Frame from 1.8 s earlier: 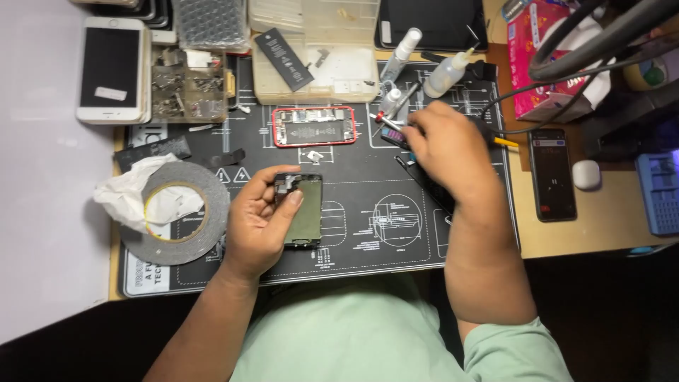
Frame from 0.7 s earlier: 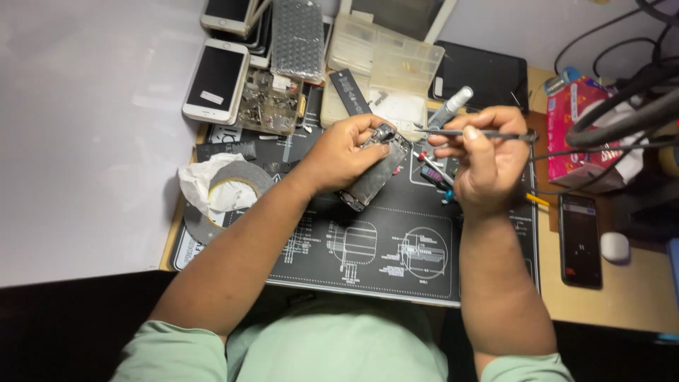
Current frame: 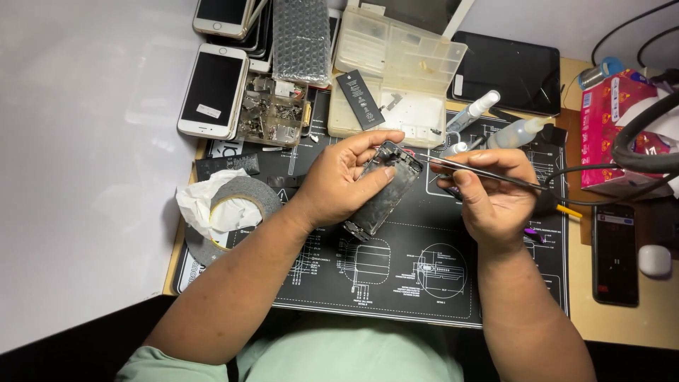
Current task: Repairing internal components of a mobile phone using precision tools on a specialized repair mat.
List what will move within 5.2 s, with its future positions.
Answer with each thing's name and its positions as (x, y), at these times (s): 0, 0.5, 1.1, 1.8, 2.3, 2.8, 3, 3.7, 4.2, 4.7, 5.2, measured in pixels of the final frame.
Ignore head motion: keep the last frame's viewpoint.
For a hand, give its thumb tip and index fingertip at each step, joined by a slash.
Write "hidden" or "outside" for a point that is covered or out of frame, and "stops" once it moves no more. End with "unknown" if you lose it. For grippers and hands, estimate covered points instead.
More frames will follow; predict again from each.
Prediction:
black precision tweezers: (486, 174) (474, 189) (467, 193) (467, 198) (466, 198) (469, 197) (468, 197) (464, 202) (462, 203) (476, 194) (436, 182)
left hand: (393, 170)/(402, 135) (389, 169)/(398, 132) (387, 166)/(394, 129) (390, 166)/(396, 130) (391, 169)/(396, 130) (391, 171)/(397, 130) (391, 169)/(398, 127) (388, 167)/(395, 125) (390, 168)/(396, 125) (393, 165)/(392, 121) (395, 175)/(404, 142)
right hand: (461, 171)/(475, 162) (443, 181)/(456, 176) (436, 182)/(449, 180) (440, 186)/(452, 184) (440, 188)/(452, 187) (442, 188)/(456, 185) (437, 190)/(452, 190) (437, 199)/(446, 199) (433, 196)/(442, 196) (444, 187)/(456, 185) (409, 172)/(413, 155)

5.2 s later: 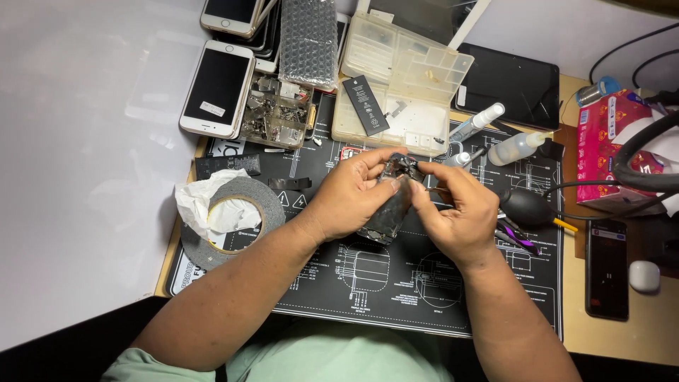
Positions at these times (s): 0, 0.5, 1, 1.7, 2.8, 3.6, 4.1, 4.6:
phone screen assembly with metal backplate: (389, 202) (394, 202) (386, 192) (329, 239) (341, 247) stops
black precision tweezers: (440, 191) (427, 205) (438, 209) (471, 178) (444, 190) stops
small black flex cable component: (404, 168) (408, 172) (412, 184) (418, 186) (404, 196) (412, 193) stops
left hand: (398, 182)/(408, 149) (395, 185)/(407, 148) (385, 181)/(398, 145) (352, 232)/(369, 222) (398, 197)/(395, 201) (401, 191)/(397, 196) stops
right hand: (414, 181)/(418, 164) (408, 179)/(410, 180) (415, 184)/(419, 186) (426, 183)/(420, 184) (404, 200)/(400, 192) (408, 206)/(401, 190) (411, 199)/(403, 191) (412, 193)/(409, 180)

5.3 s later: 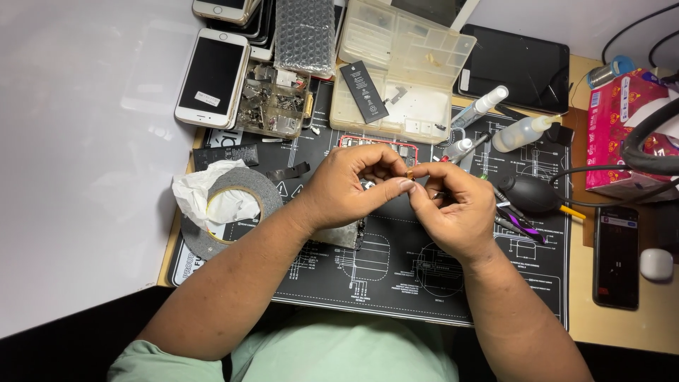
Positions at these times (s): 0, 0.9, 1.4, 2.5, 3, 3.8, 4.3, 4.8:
black precision tweezers: (441, 195) (433, 207) (419, 200) (445, 186) (432, 186) (430, 192) (430, 193) (425, 198)
small black flex cable component: (411, 177) (403, 170) (404, 164) (404, 172) (404, 172) (402, 179) stops
left hand: (406, 179)/(405, 177) (399, 168)/(403, 144) (396, 169)/(402, 151) (400, 179)/(411, 155) (394, 172)/(403, 163) (395, 173)/(398, 175) (393, 176)/(396, 176) (394, 183)/(398, 184)
right hand: (409, 184)/(411, 178) (404, 176)/(406, 167) (408, 173)/(407, 166) (421, 172)/(410, 177) (413, 176)/(409, 180) stops

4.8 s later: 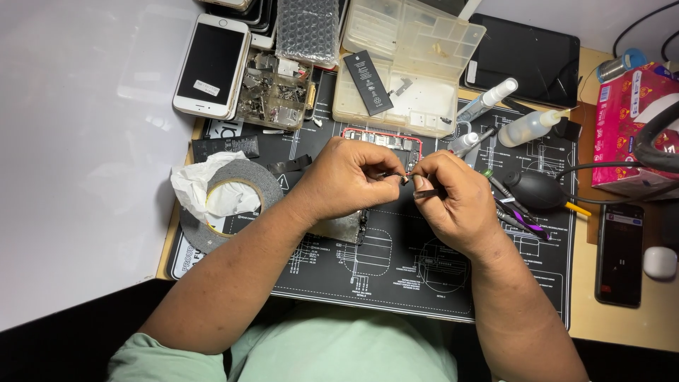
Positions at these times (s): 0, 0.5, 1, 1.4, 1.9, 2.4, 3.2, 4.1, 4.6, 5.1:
black precision tweezers: (431, 193) (443, 179) (431, 193) (424, 215) (419, 211) (410, 214) (409, 215) (440, 212) (461, 203) (477, 195)
small black flex cable component: (406, 176) (407, 169) (412, 162) (410, 173) (409, 165) (405, 166) (405, 168) (407, 173) (407, 174) (403, 166)
left hand: (399, 178)/(403, 179) (393, 171)/(398, 171) (407, 171)/(413, 140) (400, 162)/(410, 133) (403, 174)/(405, 127) (400, 171)/(401, 127) (400, 177)/(398, 141) (401, 178)/(393, 147) (402, 183)/(393, 151) (401, 173)/(387, 141)
right hand: (419, 176)/(415, 181) (427, 167)/(416, 163) (423, 164)/(423, 159) (418, 180)/(420, 177) (416, 168)/(421, 168) (415, 168)/(412, 166) (415, 172)/(413, 171) (419, 172)/(413, 174) (420, 174)/(416, 176) (426, 166)/(425, 161)

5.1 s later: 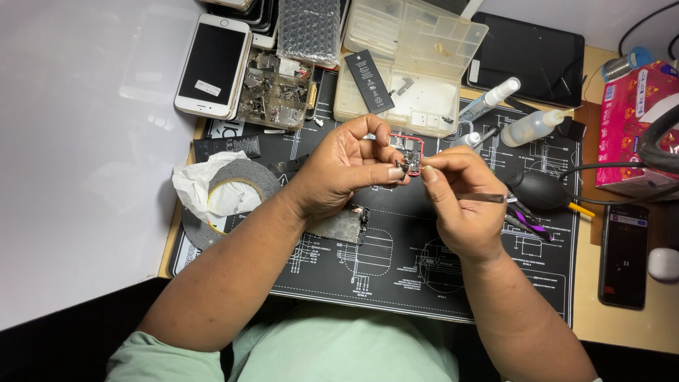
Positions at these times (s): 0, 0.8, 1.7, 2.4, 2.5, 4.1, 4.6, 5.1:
black precision tweezers: (478, 197) (487, 147) (345, 136) (494, 243) (500, 240) (483, 240) stops
small black flex cable component: (403, 168) (351, 116) (277, 78) (400, 182) (411, 208) hidden (327, 175) (327, 175)
left hand: (402, 174)/(387, 142) (345, 124)/(335, 103) (276, 98)/(252, 80) (390, 188)/(405, 161) (400, 210)/(421, 183) (326, 157)/(333, 154) outside unknown
right hand: (426, 168)/(426, 163) (476, 141)/(470, 136) (324, 138)/(316, 128) (498, 238)/(469, 225) (500, 234)/(475, 222) (477, 233)/(458, 235) (476, 232)/(460, 232) (479, 229)/(464, 226)

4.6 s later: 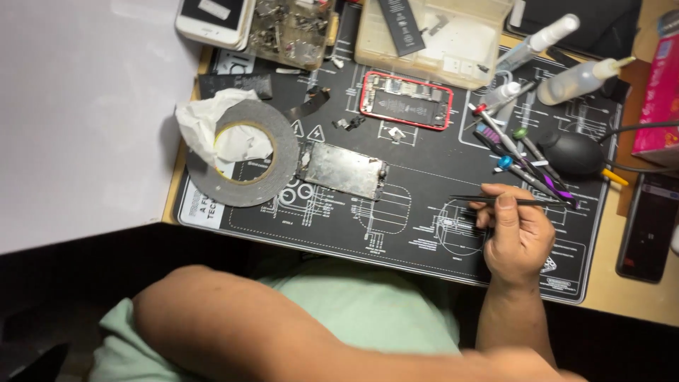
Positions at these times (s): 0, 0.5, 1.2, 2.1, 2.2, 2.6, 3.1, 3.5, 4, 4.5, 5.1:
black precision tweezers: (509, 201) (512, 199) (448, 219) (442, 217) (442, 219) (441, 219) (439, 220) (470, 216) (426, 116) (449, 127) (485, 218)
right hand: (508, 194)/(487, 194) (511, 191)/(492, 188) (423, 211)/(425, 201) (419, 209)/(418, 206) (418, 209)/(417, 208) (418, 209)/(413, 209) (417, 210)/(413, 209) (439, 208)/(438, 204) (399, 122)/(394, 120) (421, 127)/(418, 116) (457, 207)/(462, 200)

